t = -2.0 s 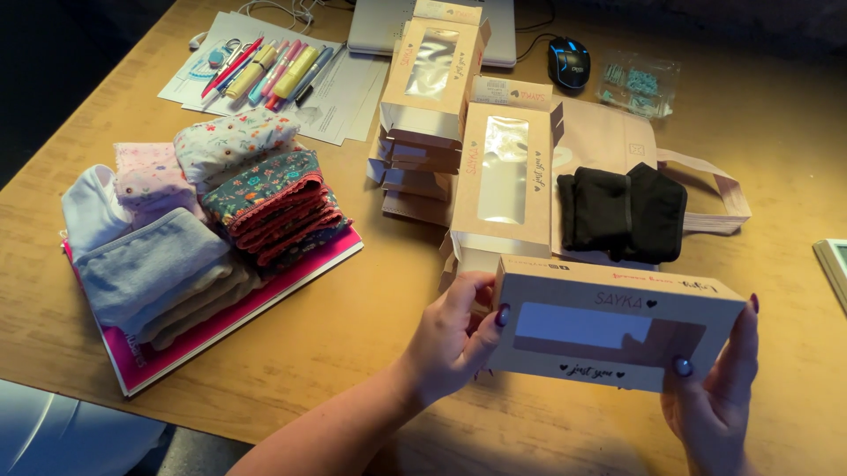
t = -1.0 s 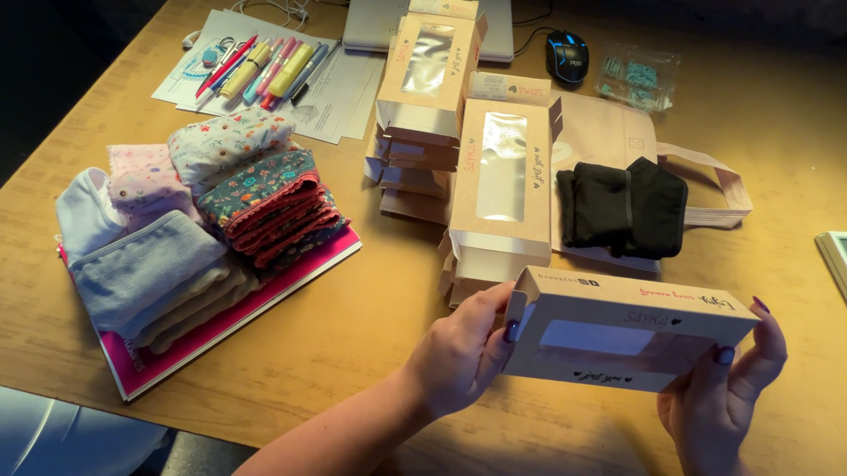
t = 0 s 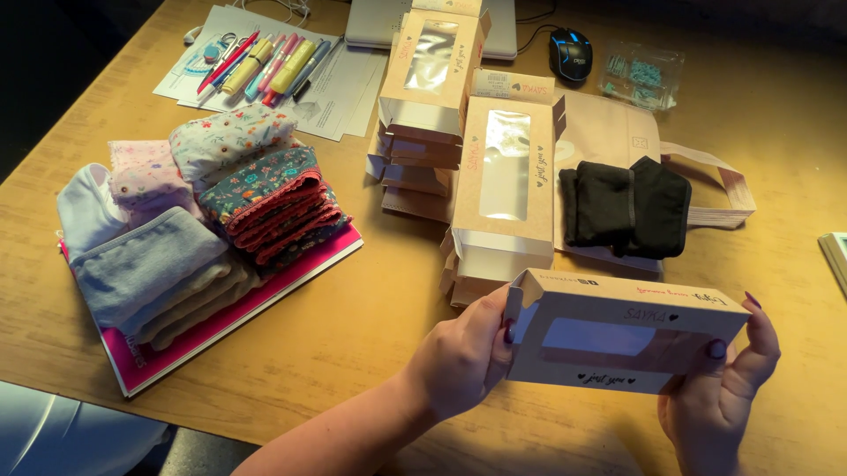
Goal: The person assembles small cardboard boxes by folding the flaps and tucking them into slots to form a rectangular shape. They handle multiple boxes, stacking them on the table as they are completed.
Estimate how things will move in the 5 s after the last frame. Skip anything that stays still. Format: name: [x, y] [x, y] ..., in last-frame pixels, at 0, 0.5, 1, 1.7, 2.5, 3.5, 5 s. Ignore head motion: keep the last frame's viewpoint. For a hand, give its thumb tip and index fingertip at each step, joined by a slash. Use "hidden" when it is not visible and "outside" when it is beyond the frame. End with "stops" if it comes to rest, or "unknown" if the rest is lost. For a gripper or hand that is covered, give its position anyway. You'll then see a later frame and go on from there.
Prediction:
tan cardboard window box: [622, 335] [639, 330] [625, 357] [637, 341] [625, 371] [621, 340] [652, 314]
left hand: [505, 333]/[512, 287] [503, 321]/[503, 272] [491, 323]/[486, 328] [474, 330]/[469, 331] [519, 380]/[504, 360] [517, 342]/[520, 338] [503, 342]/[536, 339]
right hand: [714, 340]/[752, 310] [748, 329]/[769, 299] [724, 352]/[762, 324] [746, 350]/[792, 325] [723, 366]/[753, 338] [722, 327]/[732, 287] [759, 314]/[782, 286]

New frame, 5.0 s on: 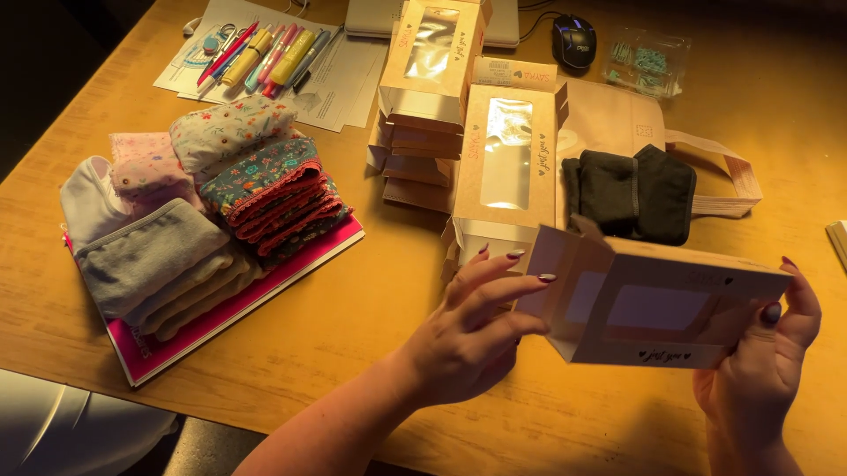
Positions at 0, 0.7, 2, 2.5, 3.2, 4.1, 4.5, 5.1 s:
tan cardboard window box: [658, 301] [624, 305] [522, 393] [527, 405] [592, 397] [571, 415] [605, 417] [558, 465]
left hand: [507, 331]/[540, 327] [539, 338]/[521, 354] [535, 384]/[550, 326] [540, 397]/[556, 349] [542, 409]/[591, 368] [527, 411]/[565, 365] [529, 457]/[579, 365] [521, 469]/[535, 410]
right hand: [766, 302]/[790, 273] [719, 326]/[732, 268] [610, 372]/[606, 359] [609, 407]/[609, 376] [700, 370]/[730, 364] [707, 452]/[675, 426] [730, 449]/[667, 411] [644, 376]/[633, 371]

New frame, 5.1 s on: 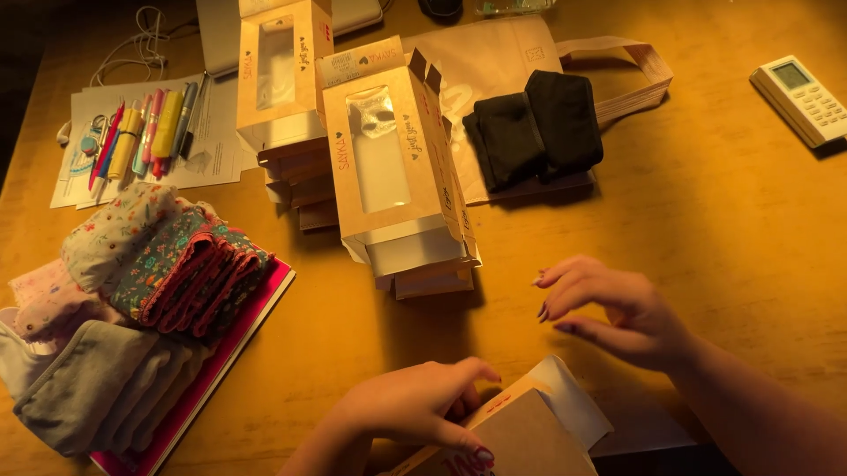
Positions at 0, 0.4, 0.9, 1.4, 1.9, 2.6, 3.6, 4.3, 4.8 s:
tan cardboard window box: [523, 434] [512, 385] [521, 334] [529, 338] [532, 343] [525, 322] [550, 342] [580, 328] [511, 340]
left hand: [481, 455]/[495, 384] [464, 418]/[476, 376] [488, 385]/[451, 324] [483, 407]/[467, 323] [489, 404]/[477, 339] [487, 393]/[467, 323] [462, 388]/[446, 370] [476, 433]/[437, 322] [449, 388]/[372, 299]
right hand: [560, 326]/[552, 324] [598, 294]/[577, 285] [582, 392]/[624, 367] [580, 391]/[581, 332] [587, 391]/[602, 318] [552, 365]/[597, 264] [641, 364]/[587, 312] [625, 376]/[629, 369] [565, 348]/[569, 261]

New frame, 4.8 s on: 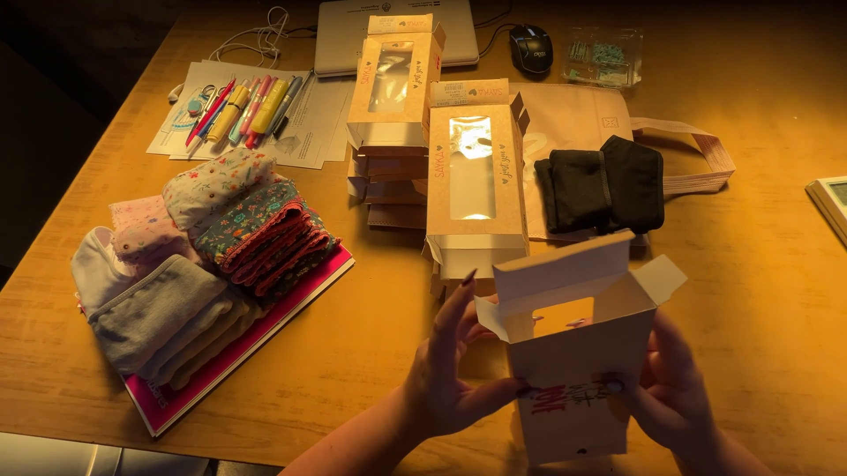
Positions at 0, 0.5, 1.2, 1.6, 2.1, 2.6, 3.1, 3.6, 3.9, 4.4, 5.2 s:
tan cardboard window box: [576, 357] [564, 377] [570, 378] [583, 378] [572, 369] [587, 343] [570, 326] [581, 335] [628, 387] [586, 320] [522, 138]
left hand: [517, 384]/[467, 286] [519, 399]/[466, 281] [481, 404]/[484, 306] [505, 394]/[510, 312] [507, 374]/[489, 279] [551, 401]/[566, 344] [542, 372]/[533, 321] [526, 357]/[538, 346] [510, 382]/[512, 293] [513, 349]/[528, 310] [399, 244]/[406, 197]
right hand: [615, 382]/[633, 302] [608, 381]/[603, 311] [614, 385]/[609, 313] [632, 391]/[636, 317] [617, 381]/[621, 306] [639, 345]/[627, 306] [608, 369]/[607, 321] [612, 358]/[610, 346] [725, 420]/[673, 384] [667, 326]/[697, 295] [544, 138]/[544, 123]

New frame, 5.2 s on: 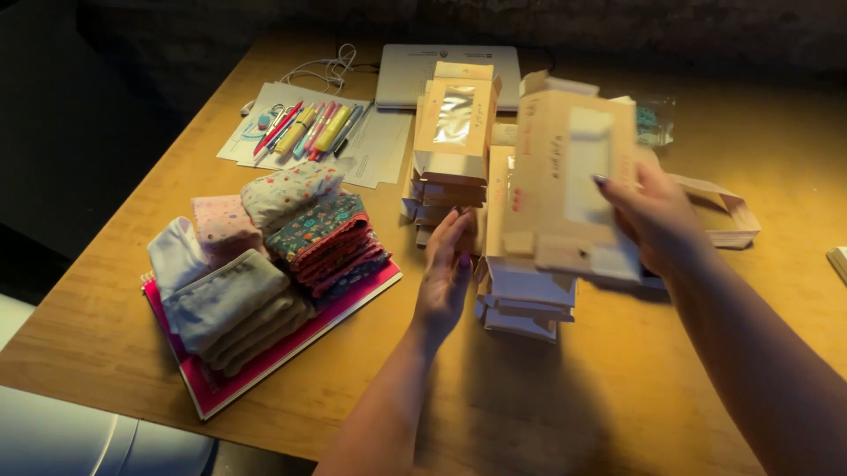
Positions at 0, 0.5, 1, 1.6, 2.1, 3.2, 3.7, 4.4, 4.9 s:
tan cardboard window box: [576, 178] [520, 218] [524, 231] [570, 302] [602, 307] outside outside outside outside
stack of tan cardboard window boxes: [519, 258] [519, 258] [515, 298] [580, 361] [620, 358] [817, 277] [792, 258] [766, 239] [766, 239]
left hand: [465, 258]/[468, 219] [492, 239]/[469, 209] [505, 267]/[500, 236] [525, 272]/[521, 253] [539, 312]/[531, 293] [536, 328]/[546, 320] [536, 324]/[547, 323] [556, 335]/[566, 338] [552, 333]/[561, 335]
right hand: [598, 180]/[595, 168] [543, 216]/[572, 209] [544, 239]/[539, 244] [579, 336]/[582, 286] [614, 315]/[621, 291] [841, 304]/[836, 281] unknown

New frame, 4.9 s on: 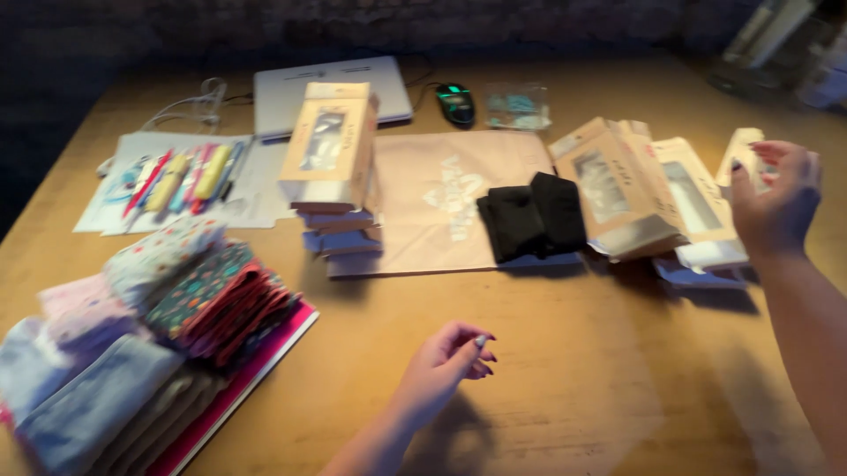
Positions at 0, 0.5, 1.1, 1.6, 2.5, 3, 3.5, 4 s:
tan cardboard window box: [328, 145] [328, 145] [363, 121] [437, 295] [567, 370] [565, 388] [547, 375] [535, 372]
left hand: [478, 342]/[488, 340] [469, 342]/[460, 351] [477, 329]/[476, 315] [428, 318]/[429, 280] [497, 389]/[505, 377] [506, 394]/[519, 408] [497, 382]/[506, 409] [484, 376]/[496, 408]
right hand: [743, 166]/[759, 149] [395, 227]/[388, 197] [392, 146]/[398, 149] [545, 387]/[541, 358] [588, 308]/[537, 305] [552, 383]/[574, 331] [567, 388]/[575, 358] [583, 389]/[570, 345]

